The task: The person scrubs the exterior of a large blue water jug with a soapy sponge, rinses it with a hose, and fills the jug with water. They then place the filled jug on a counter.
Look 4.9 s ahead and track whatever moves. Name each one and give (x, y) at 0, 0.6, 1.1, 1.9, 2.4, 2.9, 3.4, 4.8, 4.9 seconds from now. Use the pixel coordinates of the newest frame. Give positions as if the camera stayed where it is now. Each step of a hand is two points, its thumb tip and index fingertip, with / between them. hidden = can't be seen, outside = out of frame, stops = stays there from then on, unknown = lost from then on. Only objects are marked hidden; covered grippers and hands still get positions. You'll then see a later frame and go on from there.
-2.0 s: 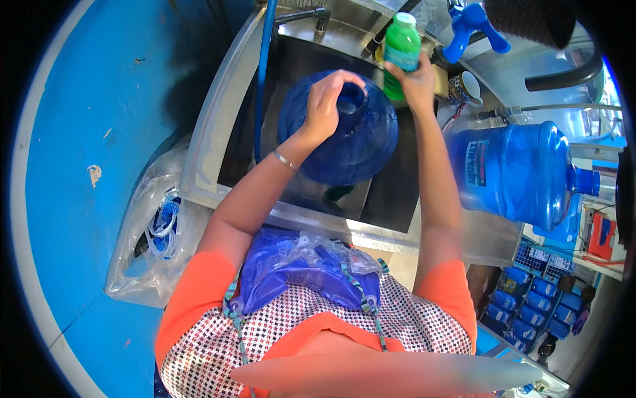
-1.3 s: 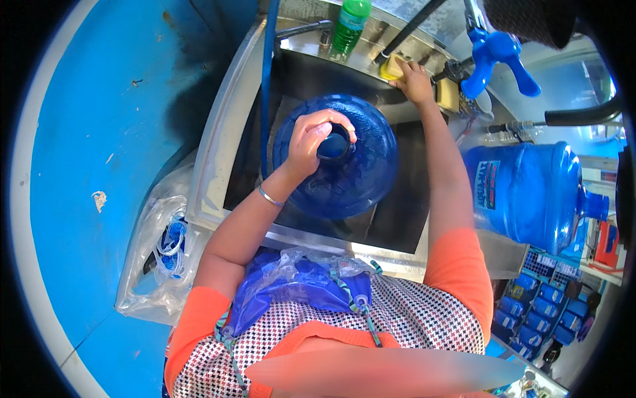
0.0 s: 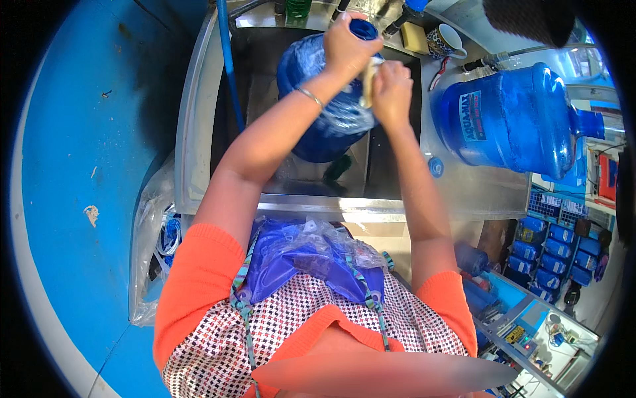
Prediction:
large blue water jug without label: (326, 98) (325, 99) (320, 100) (330, 97) (342, 137) (326, 93) (317, 89) (345, 94) (328, 92)
yellow and green sponge: (370, 83) (361, 98) (386, 95) (381, 68) (349, 74) (367, 66) (352, 73) (349, 102) (348, 104)
left hand: (384, 39)/(366, 21) (381, 48)/(365, 30) (354, 50)/(348, 30) (380, 47)/(359, 26) (399, 166)/(417, 153) (354, 27)/(325, 13) (289, 39)/(281, 32) (314, 70)/(308, 52) (278, 49)/(270, 41)
right hand: (377, 68)/(380, 64) (373, 87)/(369, 76) (393, 91)/(381, 77) (380, 58)/(385, 49) (357, 88)/(351, 80) (370, 68)/(364, 57) (355, 81)/(354, 69) (339, 90)/(334, 88) (347, 90)/(341, 90)

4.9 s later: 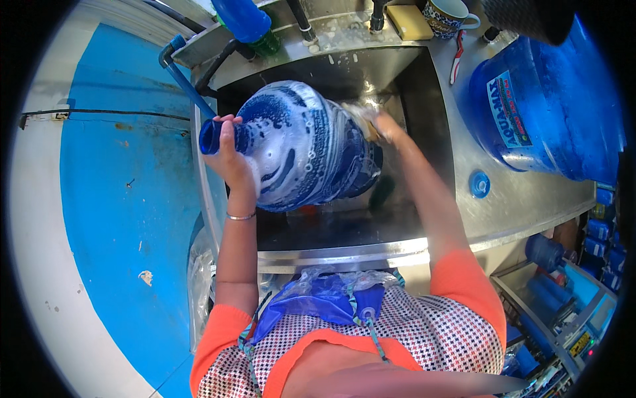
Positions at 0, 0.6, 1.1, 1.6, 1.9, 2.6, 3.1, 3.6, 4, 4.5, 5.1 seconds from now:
large blue water jug without label: (303, 146) (320, 151) (318, 155) (306, 148) (314, 149) (305, 149) (277, 163) (277, 163) (284, 143) (292, 179) (285, 162)
yellow and green sponge: (368, 123) (320, 72) (333, 85) (319, 77) (310, 73) (352, 92) (379, 107) (348, 77) (306, 42) stops
left hand: (234, 121)/(225, 113) (297, 144)/(283, 120) (292, 181)/(294, 140) (265, 155)/(266, 117) (289, 158)/(284, 126) (255, 163)/(258, 129) (209, 27)/(156, 6) outside (237, 74)/(233, 72) (273, 196)/(258, 177) (271, 132)/(254, 121)
right hand: (360, 110)/(356, 109) (331, 77)/(321, 75) (329, 89)/(321, 92) (336, 101)/(329, 99) (320, 81)/(309, 80) (349, 105)/(347, 112) (369, 96)/(362, 99) (306, 76)/(294, 79) (340, 96)/(328, 97) outside/(280, 15) (276, 42)/(287, 53)

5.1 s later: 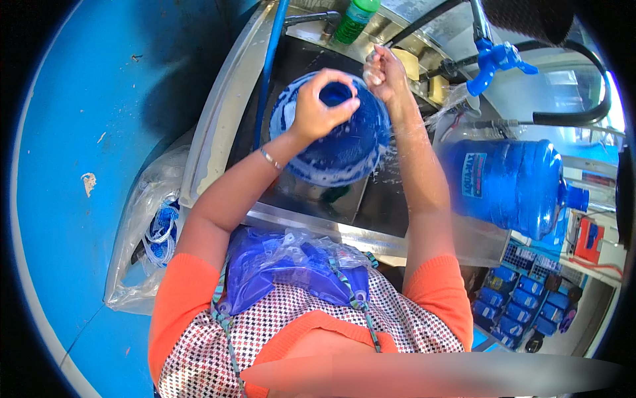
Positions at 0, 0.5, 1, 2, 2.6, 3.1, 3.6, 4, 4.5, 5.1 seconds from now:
large blue water jug without label: (330, 129) (354, 126) (372, 150) (363, 149) (369, 148) (370, 155) (367, 160) (372, 159) (357, 178) (343, 131)
long blue-handled brush with orange bristles: (266, 70) (266, 70) (266, 70) (266, 70) (266, 70) (266, 70) (266, 70) (266, 70) (266, 70) (260, 89)
left hand: (357, 104)/(349, 87) (410, 87)/(387, 59) (390, 148)/(394, 109) (415, 131)/(420, 105) (384, 146)/(395, 110) (389, 145)/(403, 123) (384, 112)/(400, 112) (356, 114)/(362, 108) (360, 120)/(371, 120) (285, 36)/(272, 25)
right hand: (375, 45)/(379, 59) (423, 97)/(412, 95) (412, 145)/(415, 121) (423, 69)/(399, 72) (408, 133)/(413, 116) (414, 148)/(424, 127) (417, 150)/(432, 135) (424, 166)/(433, 152) (406, 216)/(394, 188) (380, 90)/(409, 68)

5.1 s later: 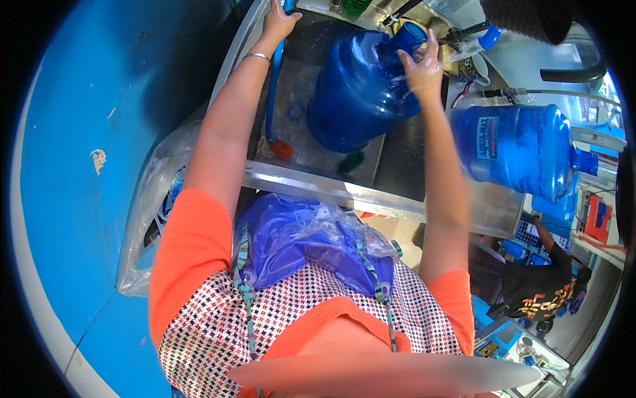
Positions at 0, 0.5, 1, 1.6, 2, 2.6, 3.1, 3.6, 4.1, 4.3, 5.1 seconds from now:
large blue water jug without label: (364, 90) (383, 95) (383, 95) (390, 104) (380, 96) (382, 104) (378, 110) (379, 102) stops
long blue-handled brush with orange bristles: (277, 55) (327, 43) (400, 191) (514, 151) (504, 149) (499, 151) (526, 153) (432, 69) (420, 68) (410, 56) (430, 65)
left hand: (295, 9)/outside (334, 64)/(325, 63) (435, 191)/(441, 179) (424, 105)/(428, 83) (438, 88)/(422, 48) (445, 105)/(443, 87) (448, 118)/(446, 97) (440, 94)/(434, 64) (436, 101)/(439, 69) (432, 91)/(434, 62) (446, 102)/(443, 72)
right hand: (395, 54)/(421, 34) (342, 138)/(332, 129) (327, 139)/(329, 134) (504, 148)/(516, 141) (491, 164)/(502, 155) (496, 173)/(500, 150) (485, 140)/(477, 124) (455, 87)/(463, 78) (464, 35)/(466, 41) (463, 30)/(459, 39) (478, 34)/(476, 39)

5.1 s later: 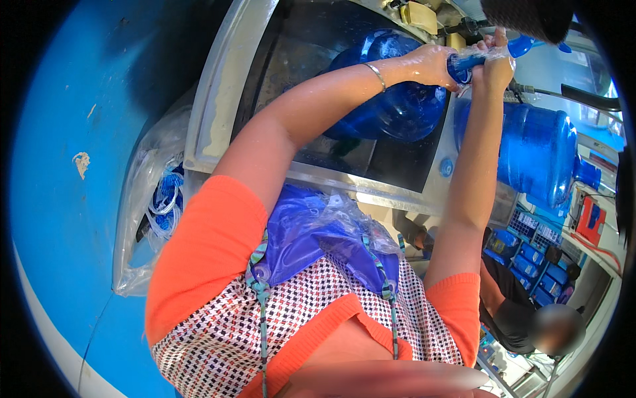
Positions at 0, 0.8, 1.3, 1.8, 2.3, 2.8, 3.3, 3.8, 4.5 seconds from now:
large blue water jug without label: (388, 88) (384, 89) (377, 93) (374, 92) (378, 98) (374, 97) stops
long blue-handled brush with orange bristles: (457, 66) (453, 73) (439, 68) (439, 65) (440, 75) (442, 70) (436, 56) (431, 68) (452, 78)
left hand: (457, 95)/(455, 63) (448, 98)/(450, 61) (432, 99)/(443, 78) (434, 99)/(442, 83) (439, 106)/(443, 79) (442, 111)/(445, 82) (432, 87)/(436, 66) (438, 98)/(437, 70) (455, 106)/(455, 76)
right hand: (498, 31)/(495, 36) (498, 50)/(483, 58) (489, 29)/(474, 53) (497, 34)/(479, 55) (483, 38)/(474, 60) (485, 29)/(474, 56) (480, 15)/(469, 36) (465, 22)/(460, 47) (505, 45)/(488, 67)

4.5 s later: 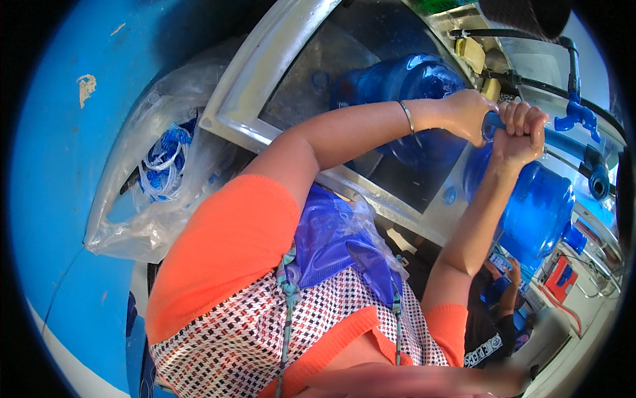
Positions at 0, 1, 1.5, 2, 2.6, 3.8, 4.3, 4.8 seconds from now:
long blue-handled brush with orange bristles: (495, 123) (494, 127) (496, 128) (496, 132) (491, 127) (499, 115) (503, 116) (496, 107)
left hand: (481, 145)/(489, 118) (484, 149)/(492, 116) (482, 153)/(490, 123) (485, 156)/(499, 113) (476, 151)/(486, 120) (479, 144)/(489, 117) (480, 146)/(487, 118) (477, 132)/(486, 110)
right hand: (549, 115)/(527, 125) (548, 127)/(523, 132) (551, 121)/(528, 129) (548, 121)/(525, 133) (547, 123)/(523, 132) (522, 90)/(514, 109) (523, 79)/(515, 96) (523, 68)/(516, 82)

